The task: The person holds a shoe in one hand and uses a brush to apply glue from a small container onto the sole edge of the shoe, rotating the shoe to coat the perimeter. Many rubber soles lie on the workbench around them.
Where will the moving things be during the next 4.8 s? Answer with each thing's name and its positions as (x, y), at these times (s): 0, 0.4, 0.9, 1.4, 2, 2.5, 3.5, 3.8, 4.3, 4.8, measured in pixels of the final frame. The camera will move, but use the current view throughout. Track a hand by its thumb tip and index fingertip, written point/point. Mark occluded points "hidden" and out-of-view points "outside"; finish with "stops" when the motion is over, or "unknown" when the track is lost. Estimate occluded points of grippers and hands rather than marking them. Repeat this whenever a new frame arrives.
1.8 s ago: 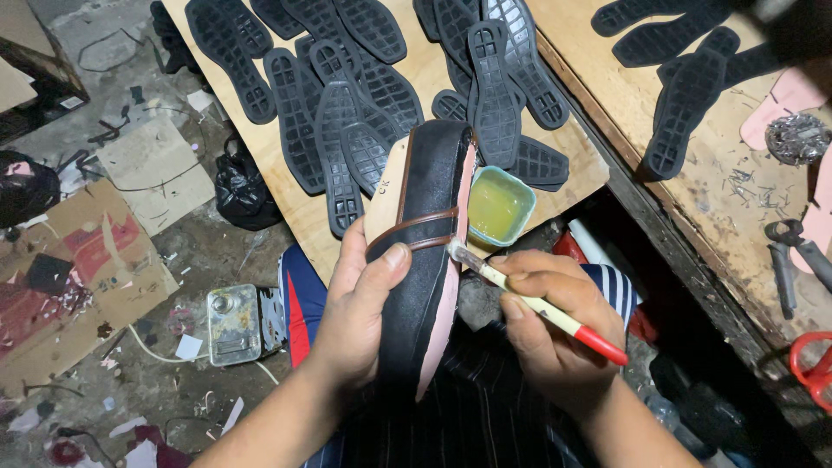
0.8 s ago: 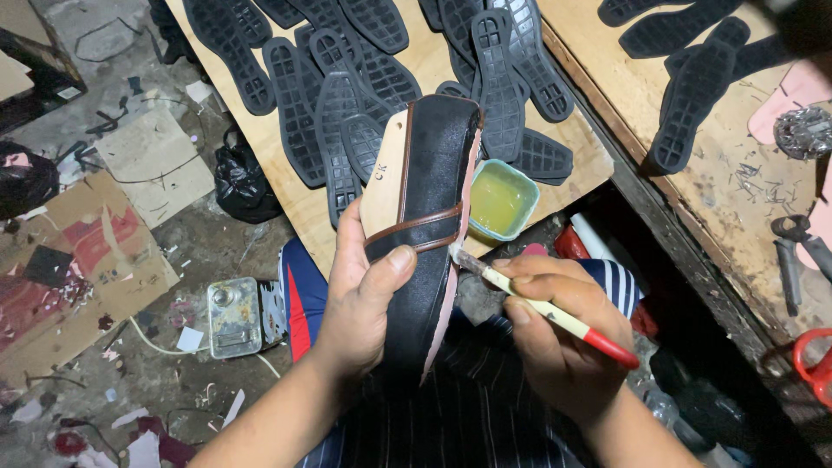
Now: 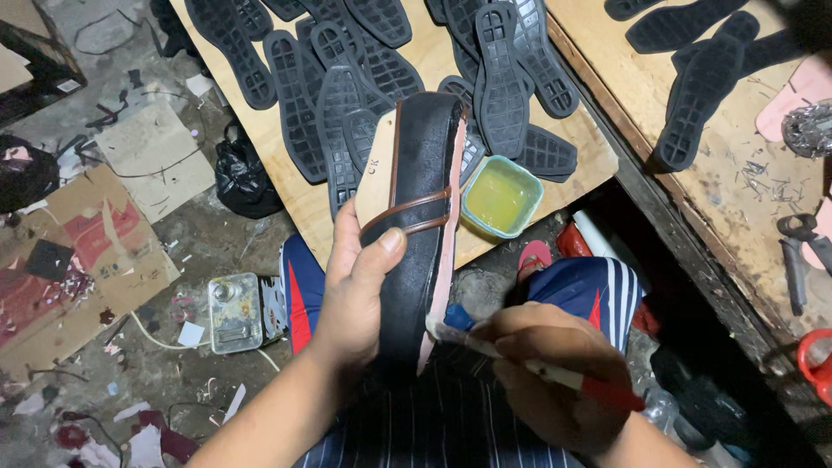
black shoe with brown strap on a last: (416, 231) (421, 254) (392, 240) (377, 227) (419, 214) (429, 224) (422, 222) (438, 234) (434, 232) (423, 228)
cream glue brush with red tip: (536, 367) (564, 249) (540, 196) (548, 224) (545, 331) (574, 299) (538, 363) (583, 287) (564, 292) (548, 325)
left hand: (395, 237)/(390, 186) (388, 240)/(420, 209) (348, 230)/(404, 220) (338, 222)/(381, 198) (400, 227)/(389, 165) (408, 256)/(398, 161) (408, 242)/(398, 167) (412, 258)/(417, 174) (420, 252)/(408, 170) (410, 242)/(392, 173)
right hand: (509, 352)/(530, 335) (541, 256)/(545, 237) (528, 203)/(535, 191) (533, 227)/(541, 219) (519, 318)/(536, 305) (553, 295)/(564, 277) (509, 359)/(531, 342) (543, 284)/(547, 265) (520, 290)/(527, 272) (498, 315)/(507, 298)

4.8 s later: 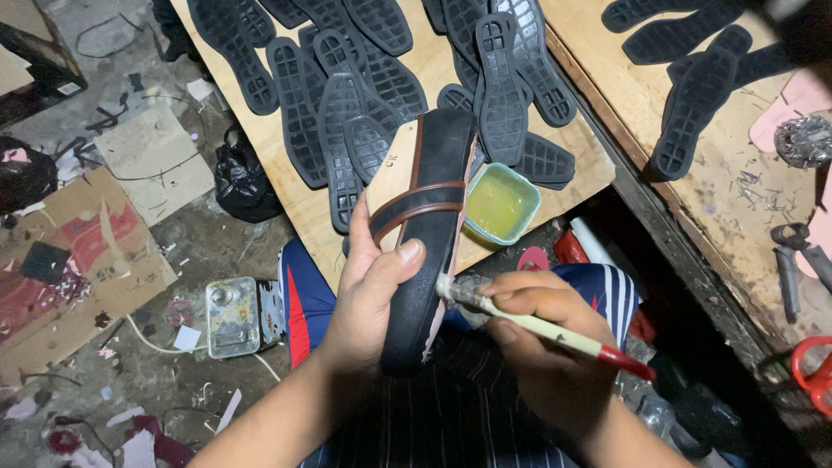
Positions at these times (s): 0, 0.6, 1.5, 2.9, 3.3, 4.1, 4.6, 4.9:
black shoe with brown strap on a last: (424, 234) (428, 236) (412, 227) (403, 222) (402, 224) (405, 222) (436, 213) (444, 232)
cream glue brush with red tip: (546, 330) (562, 307) (555, 328) (528, 342) (530, 330) (515, 348) (546, 341) (578, 309)
left hand: (412, 248)/(394, 179) (421, 235)/(412, 185) (407, 216)/(394, 188) (404, 211)/(384, 188) (402, 213)/(382, 183) (401, 197)/(402, 184) (408, 234)/(422, 161) (400, 261)/(435, 166)
right hand: (497, 320)/(506, 304) (515, 303)/(527, 284) (502, 318)/(513, 301) (479, 330)/(489, 313) (485, 318)/(495, 301) (472, 331)/(479, 317) (490, 345)/(502, 324) (527, 292)/(547, 277)

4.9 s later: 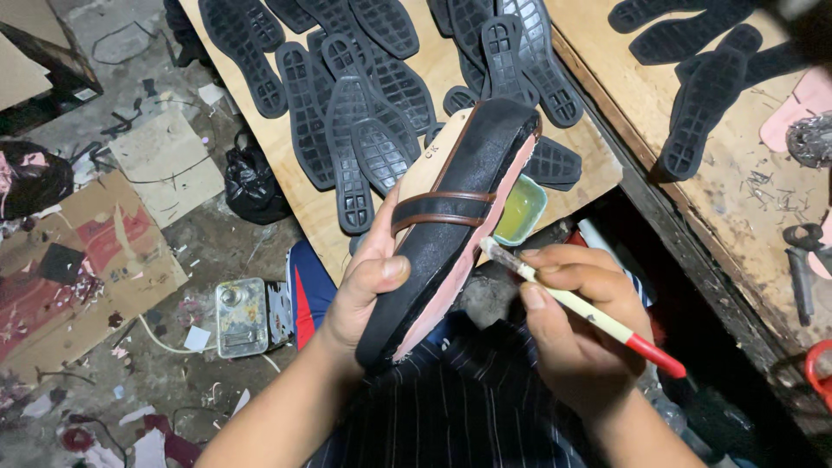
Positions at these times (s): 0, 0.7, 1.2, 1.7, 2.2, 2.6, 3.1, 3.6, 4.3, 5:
black shoe with brown strap on a last: (449, 231) (451, 235) (444, 232) (417, 275) (421, 258) (354, 258) (391, 293) (425, 290) (450, 304) (448, 300)
cream glue brush with red tip: (582, 308) (559, 319) (530, 367) (619, 222) (584, 246) (573, 247) (529, 202) (634, 253) (616, 341) (596, 355)
left hand: (404, 260)/(440, 167) (425, 277)/(428, 165) (416, 274)/(423, 165) (323, 216)/(444, 243) (409, 334)/(433, 271) (365, 309)/(363, 249) (421, 345)/(393, 239) (448, 347)/(425, 246) (459, 344)/(457, 252) (451, 330)/(451, 241)
right hand: (532, 292)/(551, 276) (513, 293)/(535, 281) (484, 351)/(487, 337) (565, 281)/(619, 196) (519, 309)/(586, 217) (544, 255)/(558, 213) (511, 213)/(520, 200) (604, 263)/(607, 241) (559, 331)/(575, 316) (536, 347)/(550, 327)

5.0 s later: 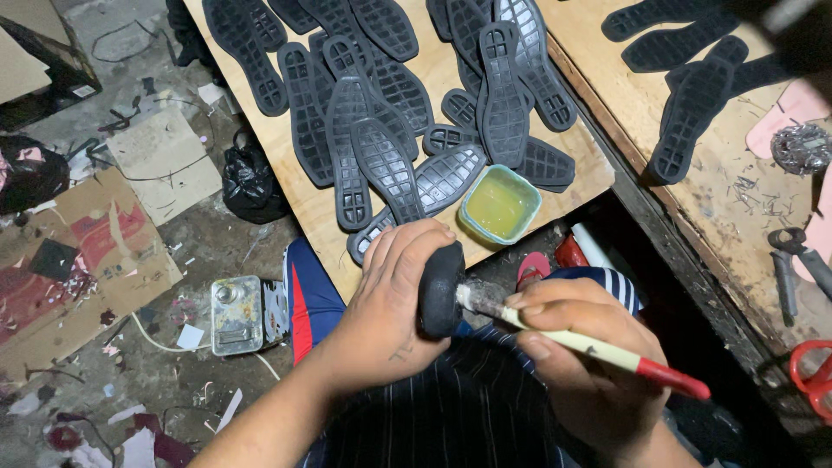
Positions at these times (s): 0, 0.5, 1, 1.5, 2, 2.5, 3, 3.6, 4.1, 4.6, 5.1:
black shoe with brown strap on a last: (442, 291) (445, 285) (442, 281) (447, 281) (443, 277) (441, 272) (443, 270) (441, 267) (440, 272) (370, 260) (366, 244)
cream glue brush with red tip: (582, 343) (574, 335) (577, 349) (568, 323) (558, 330) (541, 330) (541, 319) (539, 328) (552, 292) (525, 206) (549, 242)
left hand: (444, 322)/(445, 233) (448, 326)/(448, 231) (447, 323)/(442, 230) (452, 330)/(447, 232) (455, 328)/(445, 234) (463, 326)/(450, 235) (467, 332)/(451, 240) (464, 331)/(456, 249) (462, 336)/(474, 308) (309, 222)/(369, 212) (317, 234)/(368, 215)
right hand: (525, 336)/(539, 316) (522, 322)/(535, 301) (519, 329)/(531, 313) (517, 310)/(529, 291) (509, 316)/(519, 301) (498, 318)/(508, 303) (501, 309)/(509, 291) (501, 320)/(506, 306) (510, 297)/(512, 282) (510, 213)/(519, 202) (540, 237)/(537, 233)

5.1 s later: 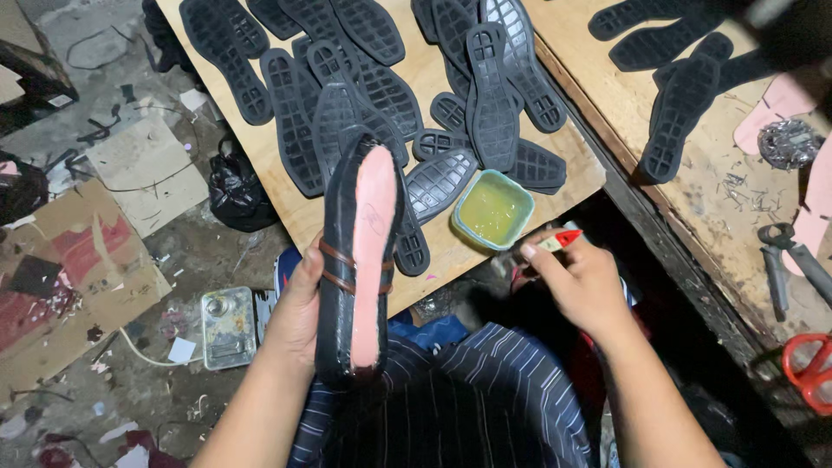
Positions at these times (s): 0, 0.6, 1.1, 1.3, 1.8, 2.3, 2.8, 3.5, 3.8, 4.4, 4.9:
black shoe with brown strap on a last: (359, 257) (430, 275) (428, 280) (423, 278) (418, 283) (411, 282) (417, 286) (413, 278) (408, 277) (418, 279) (415, 274)
cream glue brush with red tip: (543, 247) (616, 236) (625, 243) (613, 248) (592, 260) (552, 308) (593, 258) (559, 289) (562, 297) (567, 272) (546, 283)
left hand: (307, 251)/(359, 226) (416, 327)/(426, 220) (405, 333)/(420, 228) (405, 332)/(417, 229) (403, 328)/(416, 225) (396, 313)/(411, 221) (407, 321)/(420, 227) (404, 306)/(416, 222) (400, 300)/(411, 222) (413, 299)/(421, 225) (412, 285)/(417, 219)
right hand: (535, 242)/(531, 238) (586, 235)/(611, 215) (599, 240)/(614, 228) (585, 251)/(600, 235) (563, 265)/(578, 243) (529, 308)/(539, 288) (562, 260)/(580, 241) (531, 293)/(543, 274) (532, 303)/(542, 282) (537, 275)/(550, 255) (520, 287)/(530, 268)

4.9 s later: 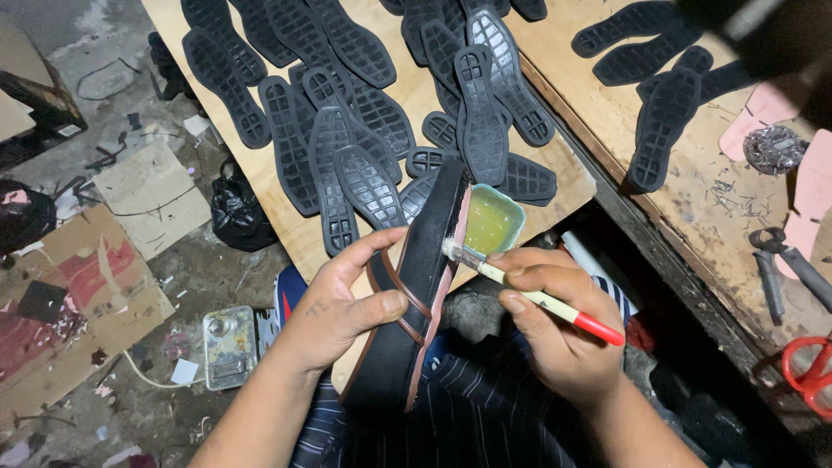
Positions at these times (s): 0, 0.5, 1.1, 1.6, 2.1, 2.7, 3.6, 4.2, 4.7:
black shoe with brown strap on a last: (407, 289) (406, 289) (409, 290) (405, 286) (405, 293) (408, 284) (409, 274) (401, 266) (409, 280)
cream glue brush with red tip: (533, 294) (542, 294) (528, 297) (513, 317) (555, 279) (531, 292) (526, 308) (524, 295) (513, 321)
left hand: (404, 300)/(408, 235) (402, 296)/(407, 237) (404, 288)/(408, 236) (399, 282)/(403, 233) (387, 284)/(406, 240) (394, 279)/(402, 228) (399, 276)/(399, 223) (403, 282)/(384, 216) (394, 268)/(405, 227)
right hand: (509, 298)/(517, 280) (515, 297)/(524, 281) (504, 303)/(510, 286) (488, 321)/(496, 304) (526, 285)/(534, 270) (509, 298)/(513, 281) (498, 316)/(504, 300) (504, 305)/(509, 287) (488, 321)/(497, 306)

